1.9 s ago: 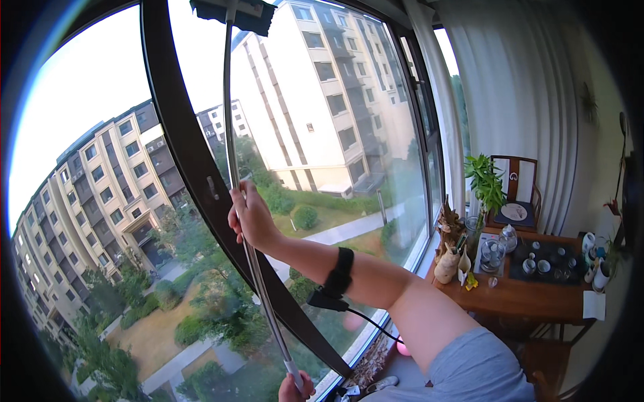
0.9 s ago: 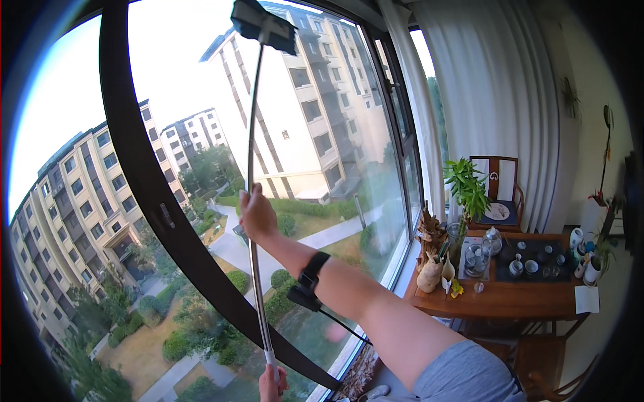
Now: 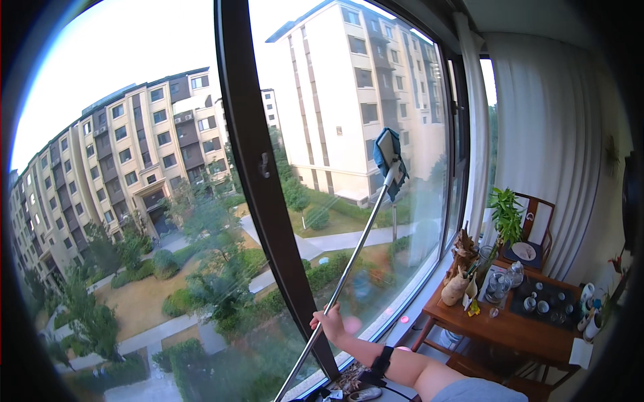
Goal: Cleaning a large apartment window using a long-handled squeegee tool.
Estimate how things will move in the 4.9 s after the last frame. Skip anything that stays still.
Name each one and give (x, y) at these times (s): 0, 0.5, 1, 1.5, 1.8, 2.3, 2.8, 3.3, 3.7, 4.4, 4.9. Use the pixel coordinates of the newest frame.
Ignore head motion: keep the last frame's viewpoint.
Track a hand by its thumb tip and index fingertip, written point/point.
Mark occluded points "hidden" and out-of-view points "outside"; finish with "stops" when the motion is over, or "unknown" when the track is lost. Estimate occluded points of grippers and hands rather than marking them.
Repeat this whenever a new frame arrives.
long-handled squeegee mop with teal cloth: (357, 251) (311, 250) (297, 182) (337, 142) (369, 145) (376, 190) (330, 220) (265, 174) (274, 145) (314, 151) (372, 143)
left hand: outside outside (285, 391)/(291, 393) (297, 333)/(307, 344) (313, 327)/(319, 338) (297, 357)/(302, 358) (278, 398)/(280, 401) (272, 396)/outside (298, 372)/(304, 385) (331, 333)/(339, 348) (350, 282)/(353, 299)
right hand: (316, 313)/(326, 308) (273, 355)/(281, 340) (279, 234)/(286, 222) (325, 153)/(331, 150) (351, 168)/(355, 166) (354, 217)/(357, 217) (299, 286)/(303, 285) (245, 268)/(254, 245) (265, 207)/(279, 179) (316, 217)/(329, 184) (360, 174)/(374, 152)

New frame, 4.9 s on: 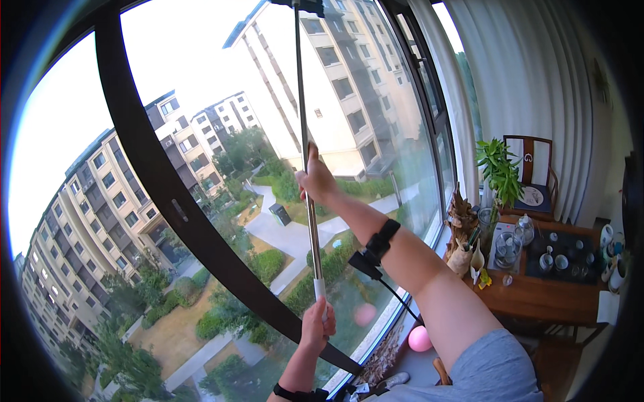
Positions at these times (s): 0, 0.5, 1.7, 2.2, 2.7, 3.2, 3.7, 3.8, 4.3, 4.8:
long-handled squeegee mop with teal cloth: (304, 136) (336, 166) (308, 311) (292, 339) (280, 337) (323, 284) (354, 261) (355, 263) (321, 323) (283, 370)
left hand: (319, 298)/(328, 315) (316, 312)/(320, 326) outside outside outside outside (301, 395)/(293, 397) outside outside outside
right hand: (300, 175)/(313, 144) (324, 201)/(337, 181) (290, 357)/(290, 352) (277, 383)/(279, 375) (263, 393)/(266, 389) (314, 312)/(318, 300) (351, 272)/(352, 270) (346, 282)/(349, 275) (301, 352)/(302, 354) outside

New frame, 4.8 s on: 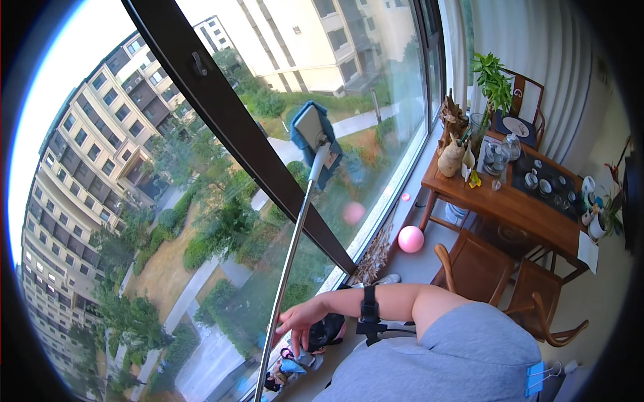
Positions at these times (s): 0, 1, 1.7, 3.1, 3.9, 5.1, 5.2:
long-handled squeegee mop with teal cloth: (289, 261) (335, 183) (358, 165) (308, 300) (346, 219) (367, 213) (363, 217)
left hand: outside (287, 357)/(274, 365) (292, 321)/(284, 324) outside (285, 381)/(274, 387) (310, 345)/(301, 346) (309, 349)/(300, 350)
right hand: (279, 330)/(270, 333) (328, 201)/(327, 209) (351, 171)/(348, 181) (295, 351)/(299, 362) (333, 233)/(334, 249) (362, 222)/(360, 226) (360, 227)/(358, 230)

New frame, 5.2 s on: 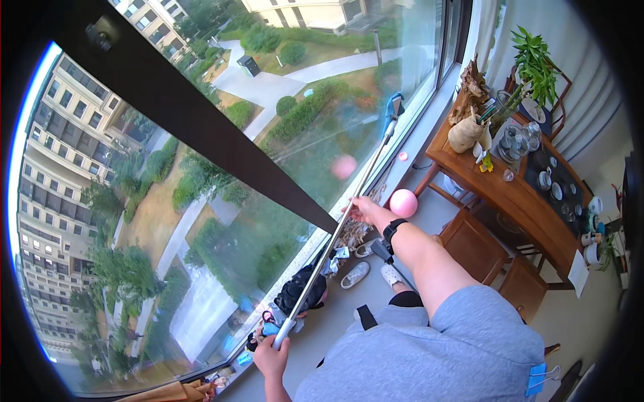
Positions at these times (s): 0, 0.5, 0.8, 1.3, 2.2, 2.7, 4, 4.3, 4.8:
long-handled squeegee mop with teal cloth: (356, 193) (328, 260) (329, 269) (359, 217) (372, 176) (333, 239) (373, 162) (385, 147) (376, 184)
left hand: (287, 342)/(278, 342) outside outside (301, 370)/(295, 375) (308, 328)/(301, 330) (301, 395)/(298, 396) (308, 313)/(300, 319) (319, 286)/(310, 291) (321, 309)/(312, 301)
right hand: (351, 198)/(348, 202) (319, 279)/(316, 288) (316, 308)/(316, 314) (342, 238)/(341, 244) (370, 181)/(363, 186) (325, 291)/(319, 298) (369, 172)/(366, 172) (377, 157)/(374, 159) (365, 195)/(363, 195)

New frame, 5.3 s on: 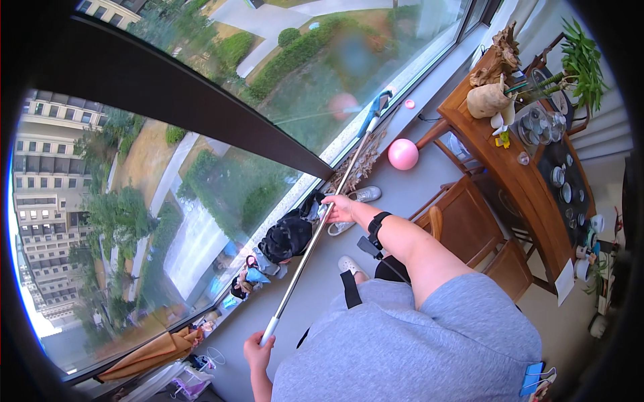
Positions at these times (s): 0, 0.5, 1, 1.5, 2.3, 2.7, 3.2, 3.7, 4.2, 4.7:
long-handled squeegee mop with teal cloth: (342, 184) (319, 224) (338, 195) (361, 135) (254, 69) (179, 43) hidden hidden hidden hidden
left hand: (274, 338)/(269, 336) (266, 376)/(261, 376) (273, 350)/(265, 346) (278, 313)/(273, 310) (288, 291)/(290, 290) (284, 276)/(288, 279) (276, 263)/(287, 271) (294, 206)/(306, 233) (307, 181)/(308, 214) (297, 147)/(296, 155)
right hand: (323, 201)/(322, 209) (298, 241)/(303, 254) (315, 211)/(318, 225) (336, 159)/(334, 174) (250, 258)/(243, 235) (194, 258)/(186, 226) unknown

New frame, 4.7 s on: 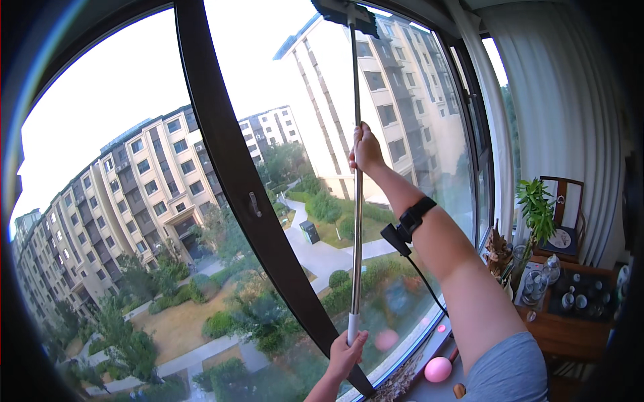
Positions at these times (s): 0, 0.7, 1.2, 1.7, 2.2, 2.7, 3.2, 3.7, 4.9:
long-handled squeegee mop with teal cloth: (357, 126) (299, 223) (290, 271) (299, 255) (357, 199) (366, 230) (314, 269) (293, 265) (209, 191)
left hand: (365, 334)/(363, 341) outside outside outside (330, 383)/(322, 386) outside outside outside outside
right hand: (356, 128)/(354, 126) (284, 276)/(287, 276) (275, 384)/(276, 367) (289, 347)/(293, 331) (346, 211)/(354, 203) (349, 253)/(356, 245) (276, 354)/(281, 340) (248, 394)/(249, 382) (197, 231)/(204, 216)

